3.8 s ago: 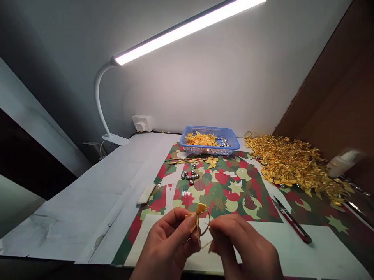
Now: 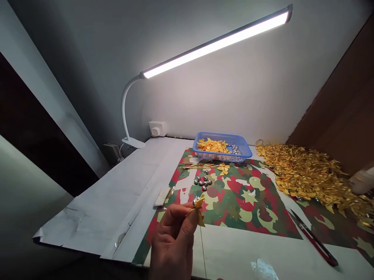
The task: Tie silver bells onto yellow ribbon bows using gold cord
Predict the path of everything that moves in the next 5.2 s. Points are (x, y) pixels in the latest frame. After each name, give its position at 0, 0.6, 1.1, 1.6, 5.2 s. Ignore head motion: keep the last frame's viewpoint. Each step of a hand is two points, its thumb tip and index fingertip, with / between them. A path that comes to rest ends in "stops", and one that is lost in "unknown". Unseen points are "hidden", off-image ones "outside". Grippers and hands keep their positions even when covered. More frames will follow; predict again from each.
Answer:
yellow ribbon bow with silver bell: (199, 208) (203, 214) (210, 216) (212, 220) (209, 223)
thin gold cord: hidden hidden (217, 234) (219, 236) (216, 252)
left hand: (200, 212)/(193, 218) (203, 214)/(198, 217) (214, 220)/(205, 224) (214, 220)/(207, 228) unknown

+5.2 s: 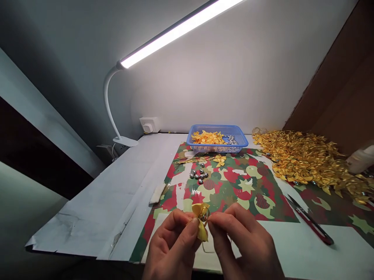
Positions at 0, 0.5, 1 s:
right hand: (216, 224)/(207, 227) (214, 217)/(208, 217) (222, 218)/(215, 223)

